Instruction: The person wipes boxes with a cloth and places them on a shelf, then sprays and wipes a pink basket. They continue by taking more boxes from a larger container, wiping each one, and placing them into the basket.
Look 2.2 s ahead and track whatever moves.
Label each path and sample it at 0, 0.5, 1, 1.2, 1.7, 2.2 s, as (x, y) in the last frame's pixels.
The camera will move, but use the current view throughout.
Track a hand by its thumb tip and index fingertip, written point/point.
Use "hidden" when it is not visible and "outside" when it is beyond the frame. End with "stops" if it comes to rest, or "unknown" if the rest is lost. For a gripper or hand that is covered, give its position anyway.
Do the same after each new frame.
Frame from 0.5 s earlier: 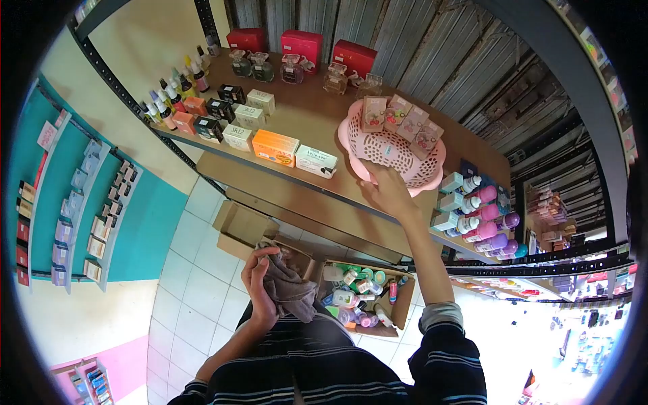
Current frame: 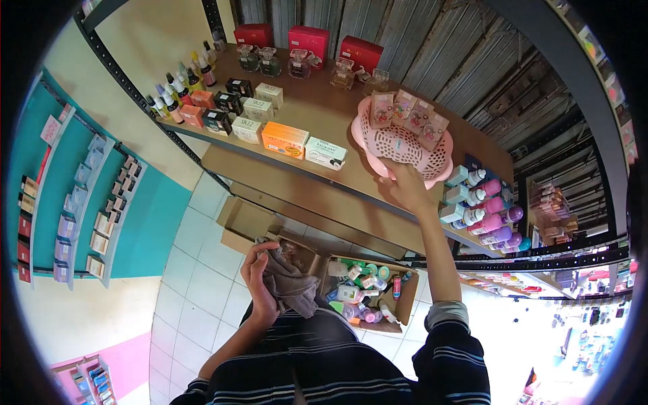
pink plastic basket: (402, 144) (401, 146) (401, 146) (397, 142) (385, 141) (390, 140)
grey cloth: (289, 281) (293, 283) (255, 284) (230, 282) (206, 273) (187, 268)
left hand: (263, 255)/(276, 248) (277, 257)/(284, 245) (252, 267)/(256, 244) (228, 266)/(230, 246) (203, 259)/(205, 240) (182, 256)/(183, 236)
right hand: (385, 180)/(383, 161) (310, 272)/(316, 227) (372, 193)/(390, 174) (374, 169)/(383, 153) (363, 166)/(371, 149) (332, 107)/(333, 100)

